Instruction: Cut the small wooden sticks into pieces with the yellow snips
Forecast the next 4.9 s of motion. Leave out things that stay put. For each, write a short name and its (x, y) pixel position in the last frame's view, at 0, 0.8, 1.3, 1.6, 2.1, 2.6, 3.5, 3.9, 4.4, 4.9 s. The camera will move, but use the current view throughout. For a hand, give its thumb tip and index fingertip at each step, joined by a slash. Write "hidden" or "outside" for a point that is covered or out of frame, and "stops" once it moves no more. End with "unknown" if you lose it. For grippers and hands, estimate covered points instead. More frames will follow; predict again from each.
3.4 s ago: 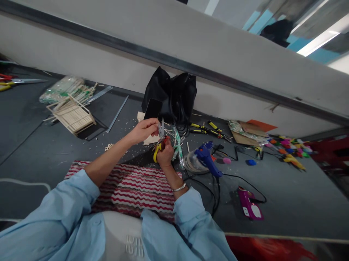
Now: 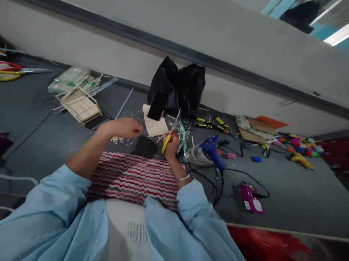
yellow and red handled snips: (171, 134) (173, 134) (172, 133) (172, 133) (172, 134) (171, 134) (164, 135) stops
small wooden stick: (160, 138) (164, 135) (165, 135) (164, 134) (164, 135) (164, 133) (162, 123) stops
left hand: (135, 133)/(134, 137) (161, 136)/(160, 137) (160, 138)/(159, 139) (161, 135)/(160, 135) (162, 134)/(162, 135) (162, 134)/(162, 134) (163, 123)/(160, 123) (164, 124)/(159, 123) (160, 127)/(158, 125) (160, 126)/(158, 124)
right hand: (165, 136)/(164, 135) (167, 136)/(164, 134) (165, 136)/(164, 135) (165, 133)/(163, 135) (166, 134)/(164, 136) (165, 134)/(163, 135) (160, 136)/(163, 131) (159, 137)/(164, 131) (158, 140)/(162, 133) (161, 140)/(162, 134)

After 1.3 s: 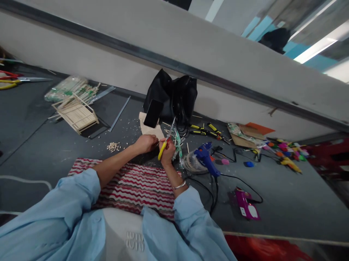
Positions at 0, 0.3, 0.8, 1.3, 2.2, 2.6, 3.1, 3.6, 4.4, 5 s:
yellow and red handled snips: (167, 139) (167, 139) (168, 140) (166, 140) (160, 141) stops
small wooden stick: (160, 141) (159, 140) (160, 141) (160, 140) (157, 130) stops
left hand: (156, 145)/(155, 145) (156, 141)/(156, 142) (158, 141)/(157, 142) (158, 140)/(158, 140) (158, 130)/(156, 130) (159, 131)/(155, 130) (156, 134)/(154, 132) (156, 132)/(154, 131) (159, 132)/(156, 130) (159, 134)/(156, 132)
right hand: (161, 142)/(160, 141) (161, 140)/(159, 141) (161, 140)/(159, 142) (160, 141)/(159, 142) (156, 142)/(159, 137) (155, 143)/(159, 137) (154, 146)/(157, 139) (157, 146)/(158, 140) stops

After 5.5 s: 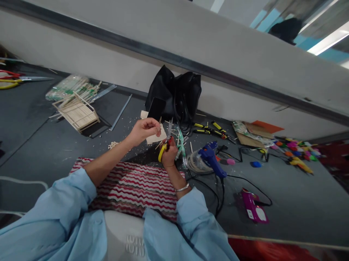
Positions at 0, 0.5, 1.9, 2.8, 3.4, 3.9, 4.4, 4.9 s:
yellow and red handled snips: (167, 141) (162, 140) (162, 139) (160, 140) (163, 141) (161, 141) stops

